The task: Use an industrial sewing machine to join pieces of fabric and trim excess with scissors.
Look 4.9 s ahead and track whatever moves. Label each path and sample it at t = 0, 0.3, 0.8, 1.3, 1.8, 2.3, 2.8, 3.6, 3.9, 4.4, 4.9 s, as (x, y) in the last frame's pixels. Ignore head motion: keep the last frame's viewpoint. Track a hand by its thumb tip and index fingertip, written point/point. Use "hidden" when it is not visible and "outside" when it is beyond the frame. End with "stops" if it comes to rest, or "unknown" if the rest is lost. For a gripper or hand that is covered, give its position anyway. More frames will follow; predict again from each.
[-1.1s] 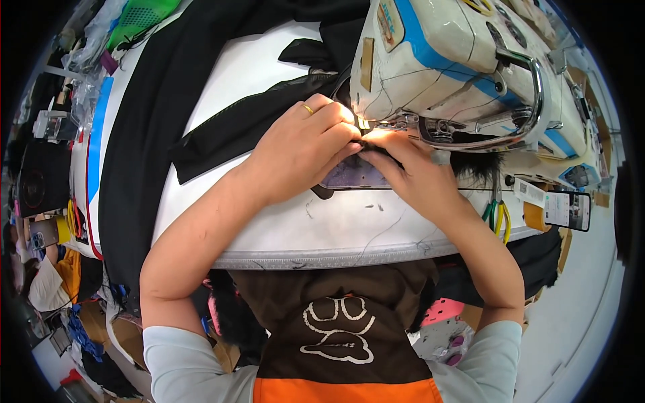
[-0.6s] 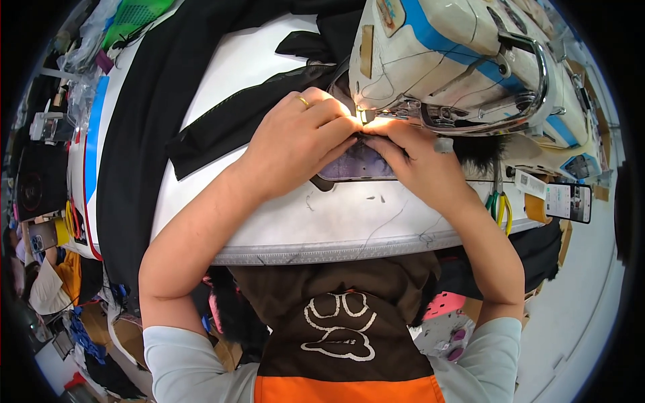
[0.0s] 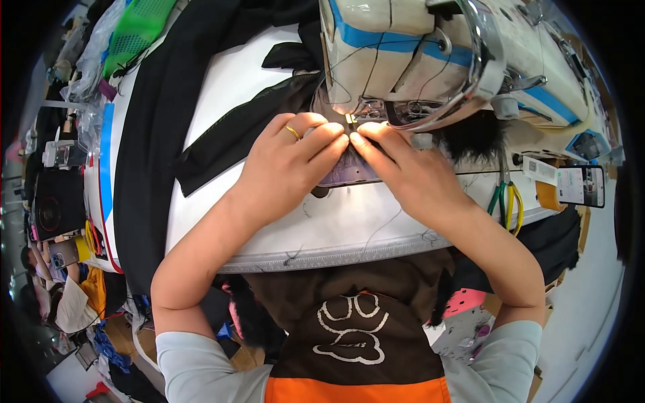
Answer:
green and yellow scissors: (505, 187) (505, 187) (505, 187) (505, 187) (505, 187) (505, 187) (505, 187) (505, 187) (505, 187) (505, 187) (508, 216)
thin black sewing thread: hidden hidden hidden (354, 162) (361, 159) (344, 164) (363, 164) hidden hidden (398, 190) hidden
left hand: (326, 161)/(340, 141) (346, 148)/(342, 130) (331, 154)/(314, 156) (327, 181)/(314, 185) (338, 186)/(322, 193) (340, 186)/(320, 193) (338, 187)/(329, 186) (329, 131)/(343, 117) (329, 140)/(343, 124) (350, 176)/(364, 170) (355, 169)/(365, 160)
right hand: (388, 165)/(359, 133) (390, 160)/(363, 134) (381, 171)/(368, 136) (373, 129)/(353, 151) (379, 132)/(367, 158) (350, 128)/(346, 158) (384, 138)/(383, 167) (400, 98)/(406, 84) (394, 145)/(408, 143) (444, 213)/(446, 203) (506, 248)/(515, 211)

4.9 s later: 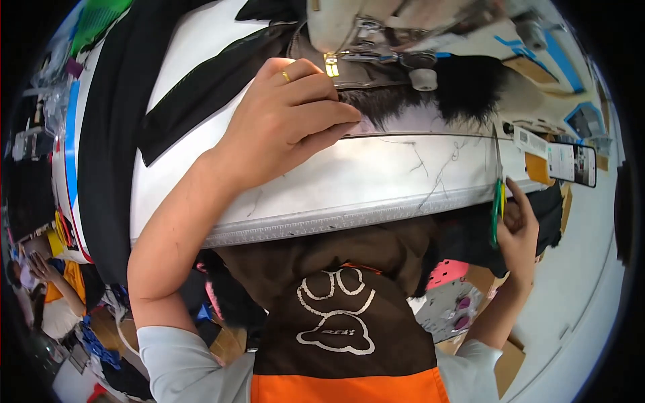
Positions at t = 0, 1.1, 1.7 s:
green and yellow scissors: (499, 187) (500, 153) hidden
thin black sewing thread: hidden (340, 75) (358, 62)
left hand: (340, 126)/(352, 114) (329, 91)/(335, 82) (333, 78)/(326, 79)
right hand: (496, 220)/(506, 183) (500, 163)/(511, 141) (391, 87)/(388, 70)

